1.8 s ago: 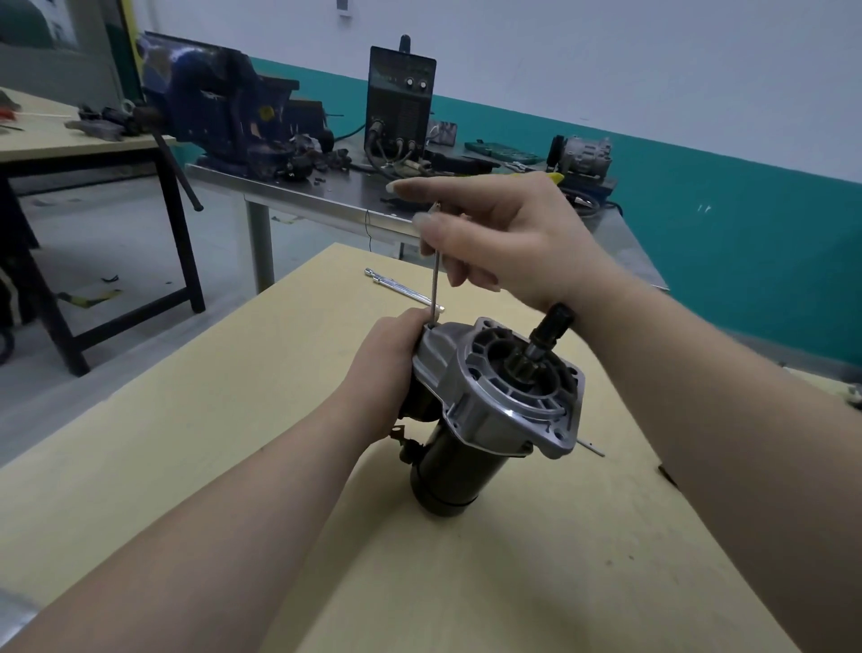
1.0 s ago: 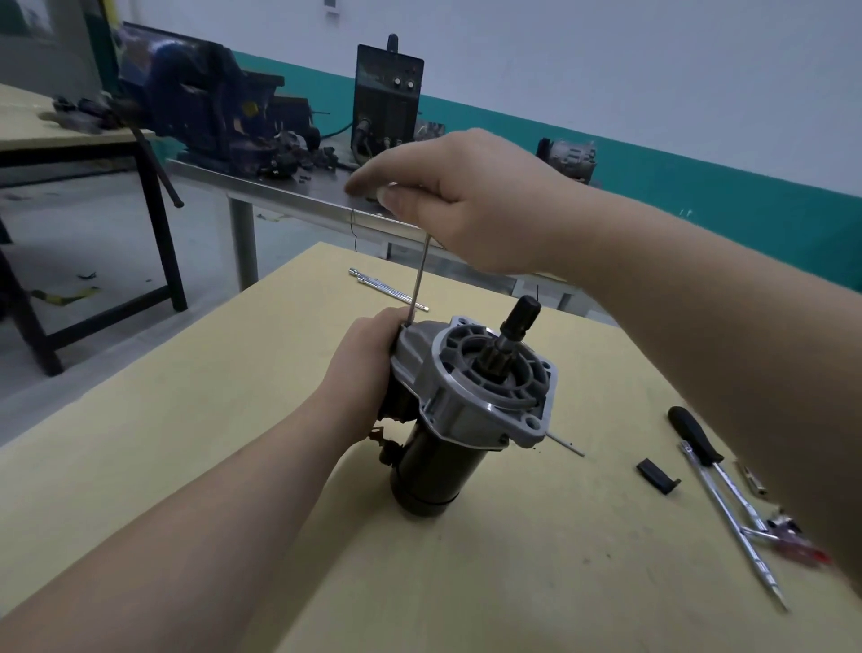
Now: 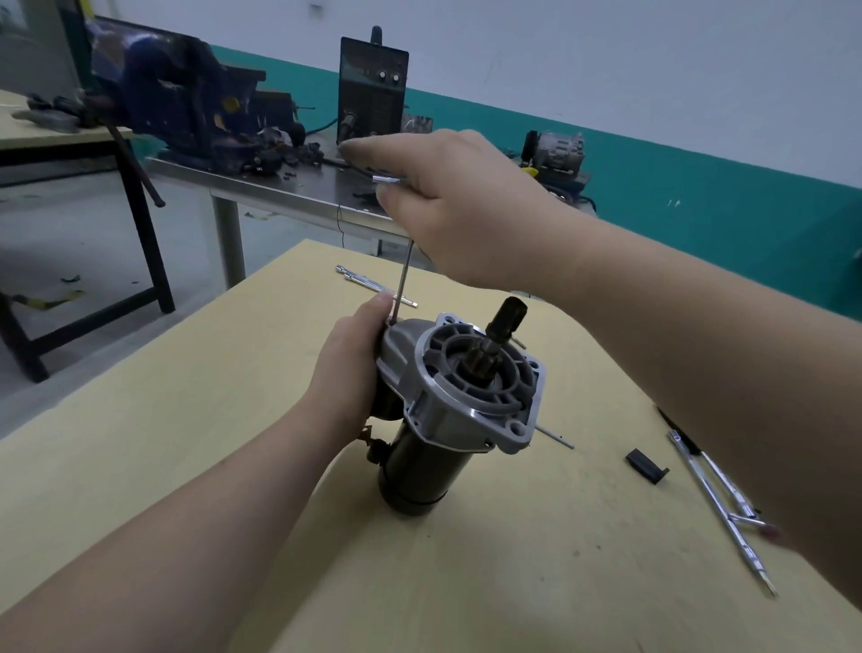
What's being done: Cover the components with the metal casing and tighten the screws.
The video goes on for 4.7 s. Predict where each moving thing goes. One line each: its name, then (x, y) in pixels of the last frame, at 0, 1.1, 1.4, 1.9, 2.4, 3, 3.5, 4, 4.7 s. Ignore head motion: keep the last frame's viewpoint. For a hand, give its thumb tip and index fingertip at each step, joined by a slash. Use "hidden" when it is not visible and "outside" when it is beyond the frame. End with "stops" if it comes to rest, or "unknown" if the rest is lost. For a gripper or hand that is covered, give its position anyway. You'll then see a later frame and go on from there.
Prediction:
starter motor with metal casing: (440, 407) (442, 399) (448, 399) (456, 399) (473, 397) (493, 389) (504, 390) stops
thin hex key: (407, 261) (550, 385) (575, 407) stops
thicker hex key: (554, 436) (510, 417) (651, 261) (556, 310) (577, 311) (599, 293) (612, 312) (621, 292) (615, 296)
left hand: (394, 294)/(402, 339) (398, 303)/(411, 337) (396, 302)/(402, 340) (390, 313)/(409, 363) (432, 309)/(462, 337) (520, 385)/(472, 300) (520, 394)/(487, 307) (525, 429)/(490, 311) (527, 428)/(493, 315)
right hand: (390, 176)/(345, 136) (528, 416)/(519, 417) (632, 253)/(627, 229) (511, 296)/(515, 235) (536, 286)/(533, 228) (557, 273)/(559, 215) (577, 223)/(551, 237) (550, 267)/(569, 253) (584, 215)/(555, 224)

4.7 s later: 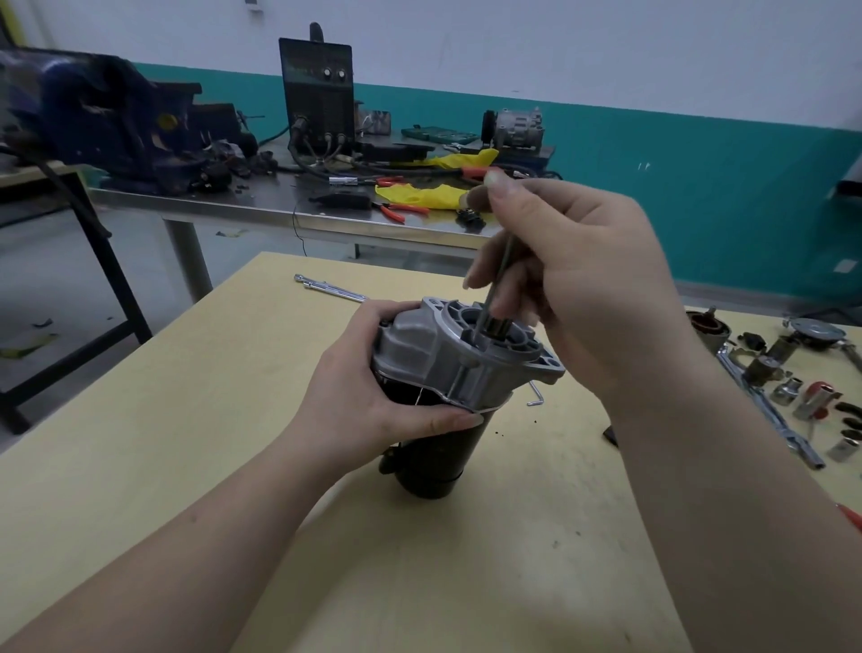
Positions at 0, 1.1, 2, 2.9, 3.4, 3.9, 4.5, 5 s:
thicker hex key: (497, 276) (490, 303) (489, 275) (468, 287) (455, 277) (458, 278) (465, 272) (456, 268)
left hand: (478, 423)/(430, 308) (472, 425)/(428, 311) (458, 418)/(417, 309) (450, 415)/(420, 305) (447, 413)/(413, 304) (450, 408)/(413, 302) (449, 408)/(415, 300) (453, 403)/(409, 305)
right hand: (501, 189)/(476, 203) (502, 199)/(478, 200) (495, 227)/(490, 227) (463, 256)/(486, 241) (439, 258)/(466, 238) (451, 225)/(501, 246) (471, 208)/(514, 253) (449, 193)/(513, 252)

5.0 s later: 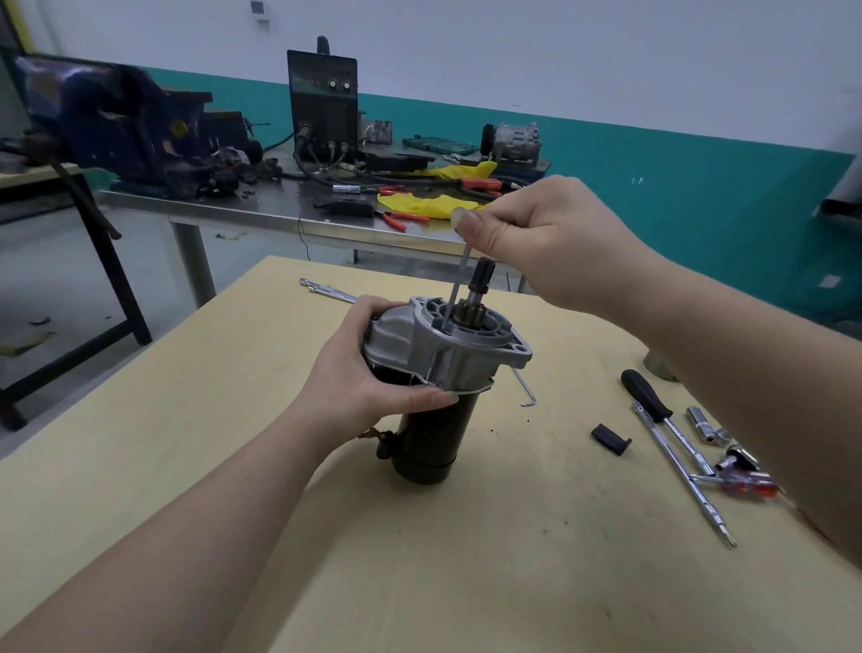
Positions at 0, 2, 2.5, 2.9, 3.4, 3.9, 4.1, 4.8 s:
starter motor with metal casing: (439, 378) hidden hidden hidden (395, 418) (395, 415) (396, 415) (404, 402)
thicker hex key: (459, 276) (475, 442) stops
socket head screw: hidden (431, 374) (447, 327) (465, 268) (440, 322) (427, 339) hidden hidden
right hand: (454, 209)/(510, 262) (443, 393)/(467, 401) (462, 340)/(464, 340) (459, 297)/(446, 270) (450, 309)/(437, 281) (434, 340)/(428, 318) (432, 340)/(423, 328) (423, 333)/(422, 331)

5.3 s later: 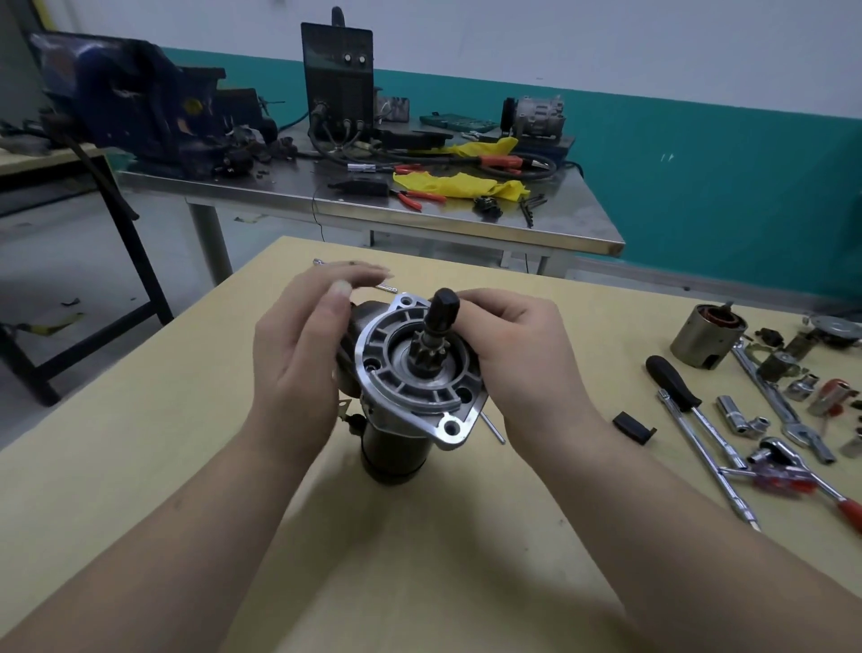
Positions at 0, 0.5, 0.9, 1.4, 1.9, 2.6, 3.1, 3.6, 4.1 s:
starter motor with metal casing: (411, 381) (401, 372) (388, 357) (399, 363) (395, 355) (400, 359) (399, 358) (404, 359) (420, 364)
left hand: (337, 288)/(382, 281) (427, 406)/(387, 249) (442, 392)/(365, 300) (411, 400)/(379, 277) (420, 372)/(394, 317) (420, 368)/(401, 328) (424, 363)/(402, 327) (432, 385)/(405, 325) (422, 372)/(409, 350)
right hand: (442, 310)/(426, 320) (432, 288)/(436, 338) (429, 289)/(411, 336) (435, 355)/(423, 288) (399, 326)/(412, 285) (396, 317)/(414, 303) (380, 318)/(416, 307) (413, 307)/(421, 295) (417, 294)/(413, 282)

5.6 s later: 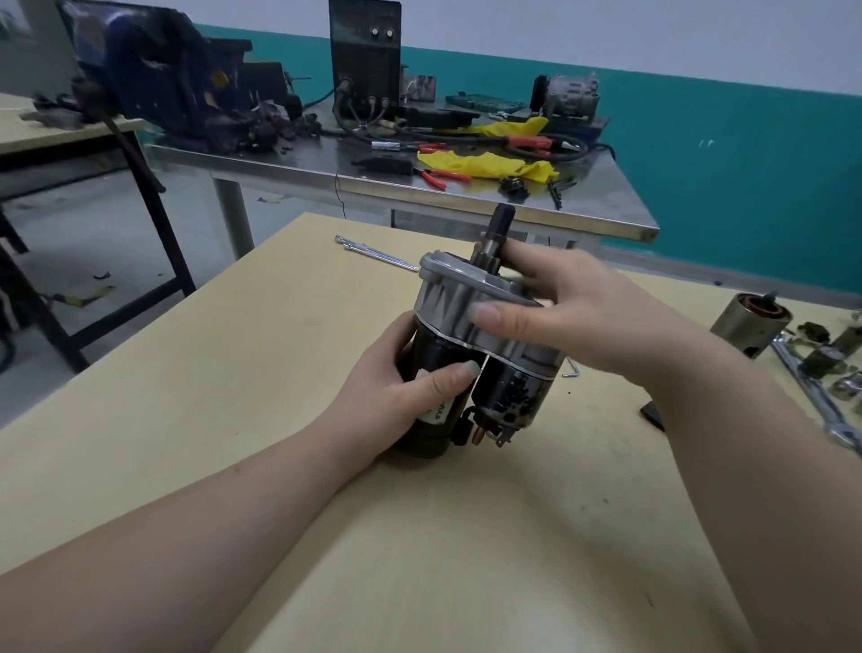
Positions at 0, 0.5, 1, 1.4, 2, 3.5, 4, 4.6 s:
starter motor with metal casing: (466, 350) (459, 344) (450, 338) (457, 342) (429, 329) (454, 335) stops
left hand: (470, 359)/(456, 315) (469, 351)/(457, 316) (461, 345)/(446, 315) (472, 351)/(455, 316) (458, 348)/(408, 292) (465, 364)/(436, 301) stops
right hand: (464, 308)/(458, 260) (487, 289)/(486, 276) (482, 276)/(481, 264) (481, 301)/(493, 282) (467, 301)/(468, 269) (450, 341)/(445, 253) (450, 340)/(446, 251) (467, 327)/(447, 254)

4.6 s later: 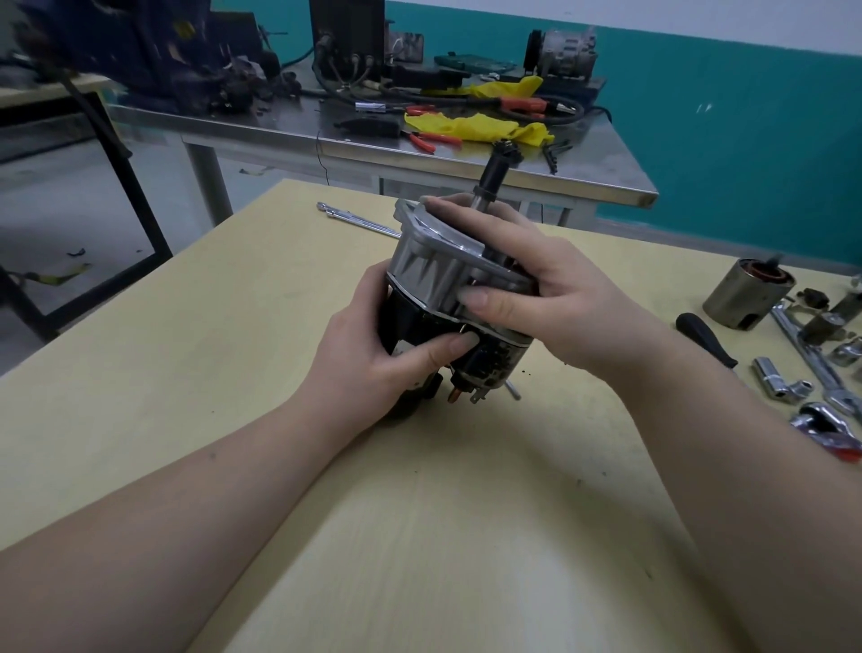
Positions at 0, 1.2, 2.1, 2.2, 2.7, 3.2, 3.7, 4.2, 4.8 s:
starter motor with metal casing: (444, 299) (415, 305) (448, 314) (432, 306) (425, 302) (422, 305) (423, 305) (421, 307) (415, 304)
thicker hex key: (513, 390) (513, 390) (513, 399) (503, 384) (525, 183) (489, 188) (501, 171) (475, 175) (471, 175)
socket head screw: hidden (433, 282) (476, 311) (451, 287) (441, 278) hidden hidden hidden hidden
left hand: (464, 331)/(422, 263) (436, 315)/(389, 247) (457, 332)/(422, 254) (435, 310)/(403, 243) (429, 305)/(397, 242) (437, 313)/(390, 235) (454, 339)/(400, 251) (445, 329)/(395, 254) (447, 320)/(396, 241)
right hand: (457, 291)/(434, 210) (479, 372)/(496, 370) (528, 408)/(526, 397) (528, 396)/(527, 392) (511, 200)/(501, 179) (466, 215)/(470, 211) (467, 211)/(436, 189) (439, 230)/(454, 228) (457, 215)/(483, 39)

